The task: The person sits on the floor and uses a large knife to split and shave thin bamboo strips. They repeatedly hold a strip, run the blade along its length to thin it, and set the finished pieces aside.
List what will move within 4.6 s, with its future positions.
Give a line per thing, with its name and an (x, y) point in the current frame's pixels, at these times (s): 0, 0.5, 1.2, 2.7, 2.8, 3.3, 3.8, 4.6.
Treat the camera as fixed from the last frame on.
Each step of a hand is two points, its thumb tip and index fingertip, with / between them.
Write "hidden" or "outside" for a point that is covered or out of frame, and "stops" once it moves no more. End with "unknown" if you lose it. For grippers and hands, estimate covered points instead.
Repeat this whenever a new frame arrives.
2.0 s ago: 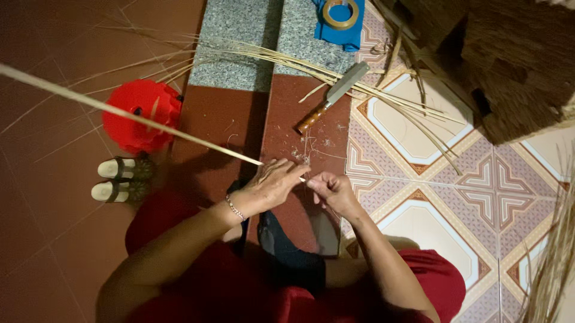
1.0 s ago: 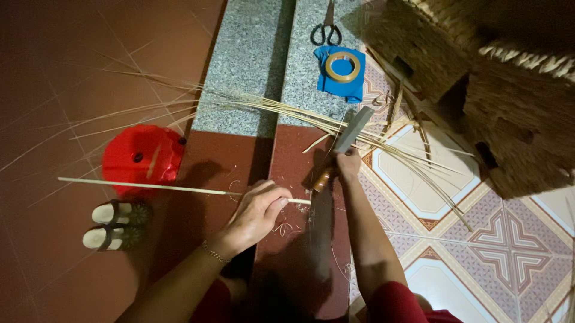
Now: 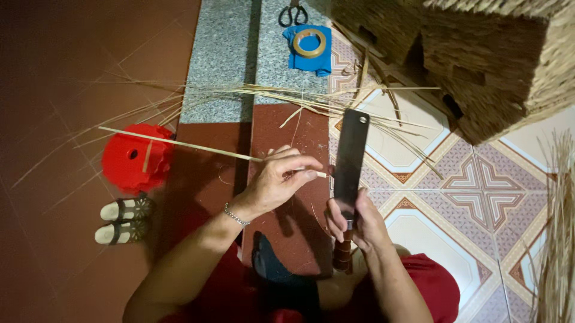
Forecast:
large knife with wooden handle: (348, 187) (342, 198) (347, 197) (349, 189) (364, 181) (420, 169) (414, 163) (385, 161)
long bamboo strip: (214, 151) (225, 146) (236, 166) (225, 162) (233, 157) (236, 172) (215, 171) (98, 118)
left hand: (316, 176)/(319, 171) (319, 186)/(317, 180) (322, 188)/(321, 183) (320, 180)/(324, 170) (314, 175)/(319, 163) (279, 167)/(279, 157) (277, 154)/(280, 147) outside
right hand: (367, 187)/(330, 188) (365, 195)/(332, 224) (370, 197)/(330, 190) (372, 186)/(336, 181) (383, 175)/(348, 167) (438, 173)/(393, 153) (424, 166)/(384, 148) (397, 164)/(361, 153)

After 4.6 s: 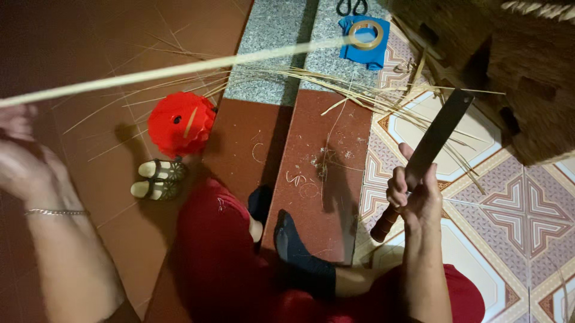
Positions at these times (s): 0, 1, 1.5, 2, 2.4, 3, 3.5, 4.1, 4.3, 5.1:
large knife with wooden handle: (422, 163) (401, 177) (417, 173) (407, 167) (403, 167) (396, 187) (389, 187) (388, 192) stops
long bamboo strip: (162, 73) (278, 123) (332, 149) (290, 138) (272, 125) (284, 130) (282, 138) (283, 152) stops
left hand: (1, 116)/(24, 110) (259, 111)/(249, 94) (328, 153)/(328, 140) (383, 148)/(382, 150) (378, 157)/(374, 153) (363, 165)/(361, 161) (363, 167)/(365, 164) (362, 174)/(362, 173) (361, 175)/(360, 174) (363, 178)/(361, 179)
right hand: (440, 164)/(402, 149) (415, 179)/(394, 160) (437, 169)/(408, 174) (422, 174)/(395, 156) (418, 176)/(393, 150) (416, 191)/(376, 183) (409, 195)/(372, 185) (406, 199)/(372, 190) (405, 202)/(370, 185) (406, 201)/(371, 184)

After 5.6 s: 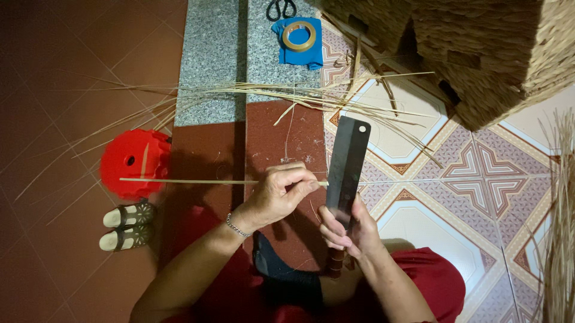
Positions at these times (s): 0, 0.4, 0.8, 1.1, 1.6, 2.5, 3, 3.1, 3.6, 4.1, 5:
large knife with wooden handle: (342, 194) (342, 193) (340, 191) (341, 190) (358, 185) (341, 191) (357, 188) (354, 190) (338, 191) (354, 189) (364, 184)
long bamboo strip: (225, 182) (227, 184) (223, 180) (220, 182) (246, 184) (257, 191) (257, 184) (263, 185) (270, 189) (281, 185) (301, 181)
right hand: (362, 195)/(328, 194) (362, 193)/(326, 194) (360, 188)/(325, 206) (359, 188)/(323, 184) (374, 183)/(327, 177) (360, 187)/(331, 215) (376, 186)/(325, 188) (374, 188)/(321, 193) (357, 187)/(321, 203) (374, 187)/(322, 187) (382, 181)/(338, 187)

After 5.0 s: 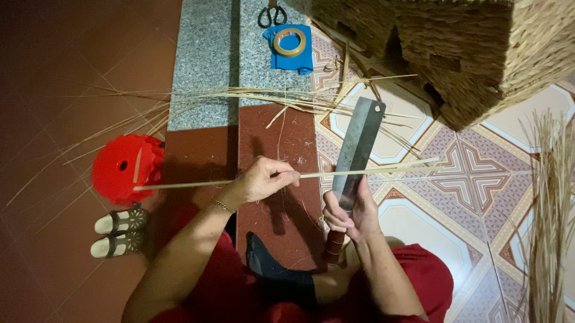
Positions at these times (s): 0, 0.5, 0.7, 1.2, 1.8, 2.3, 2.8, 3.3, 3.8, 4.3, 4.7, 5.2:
large knife with wooden handle: (349, 179) (336, 185) (332, 188) (366, 180) (333, 191) (354, 182) (325, 189) (354, 138) (246, 166) (247, 210) (282, 215) (291, 176)
long bamboo strip: (289, 177) (305, 182) (311, 182) (337, 176) (354, 184) (370, 174) (367, 181) (443, 137) (228, 206) (234, 220) (268, 223) (257, 220)
left hand: (299, 178)/(300, 182) (304, 183)/(304, 187) (306, 182)/(305, 186) (299, 179)/(300, 184) (303, 187)/(304, 192) (299, 182)/(301, 183) (296, 184)/(296, 188) (292, 170)/(296, 167) (270, 265)/(263, 256) (229, 234)/(224, 223) (263, 236)/(261, 231) (243, 246)/(243, 241)
right hand: (366, 175)/(324, 182) (356, 181)/(312, 179) (351, 182)/(320, 217) (385, 177)/(332, 169) (355, 184)/(307, 184) (370, 178)/(325, 173) (344, 184)/(307, 184) (366, 137)/(347, 140) (254, 182)/(258, 154) (250, 224)/(265, 205) (290, 226)/(294, 210) (295, 187)/(299, 175)

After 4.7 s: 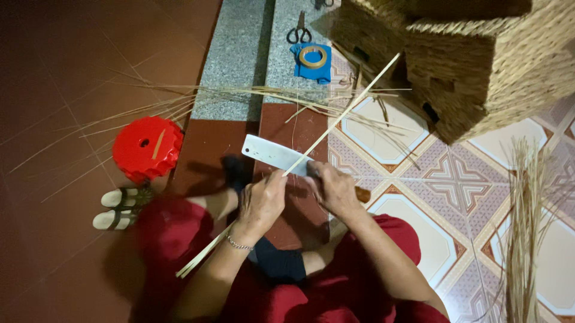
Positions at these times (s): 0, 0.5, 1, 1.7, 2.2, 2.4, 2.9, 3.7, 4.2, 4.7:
large knife with wooden handle: (301, 166) (310, 141) (332, 122) (403, 143) (381, 153) (335, 170) (288, 182) (282, 191) (294, 187) (304, 179)
long bamboo strip: (289, 170) (279, 170) (266, 186) (257, 209) (297, 156) (302, 144) (306, 145) (307, 155) (291, 166) (271, 174)
thin bamboo strip: hidden hidden hidden (259, 194) (276, 165) stops
left hand: (284, 180)/(283, 176) (266, 185)/(267, 182) (227, 231)/(230, 227) (255, 209)/(258, 208) (264, 174)/(265, 171) (266, 174)/(269, 172) (267, 173)/(271, 171) (255, 188)/(257, 185) (253, 188)/(255, 188) (230, 199)/(231, 199)
right hand: (305, 178)/(313, 161) (312, 151)/(317, 139) (329, 127)/(336, 123) (413, 145)/(391, 132) (375, 165)/(363, 154) (332, 171)/(329, 174) (281, 173)/(280, 164) (280, 182)/(280, 173) (291, 177)/(289, 170) (303, 170)/(302, 161)

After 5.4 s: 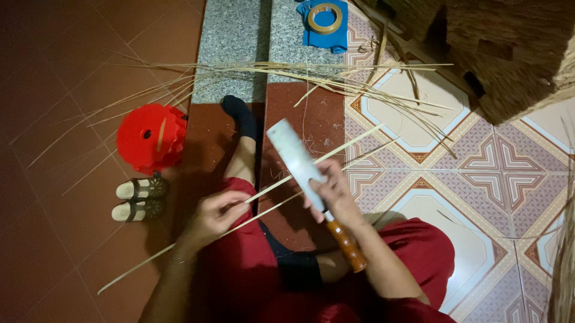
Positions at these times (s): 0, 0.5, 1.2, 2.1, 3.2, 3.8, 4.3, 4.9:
large knife with wooden handle: (314, 191) (318, 192) (331, 184) (312, 187) (296, 201) (315, 190) (299, 198) (336, 175)
long bamboo strip: (252, 199) (233, 215) (220, 222) (262, 192) (270, 197) (248, 209) (223, 221) (198, 231)
left hand: (245, 206)/(248, 201) (254, 203)/(256, 201) (242, 209)/(243, 209) (272, 191)/(276, 189) (267, 202)/(271, 198) (253, 211)/(255, 212) (266, 203)/(269, 200) (261, 199)/(263, 198)
right hand: (312, 181)/(312, 170) (316, 180)/(313, 171) (334, 167)/(330, 156) (313, 175)/(307, 169) (298, 193)/(297, 185) (318, 177)/(318, 173) (301, 189)/(301, 183) (339, 161)/(336, 155)

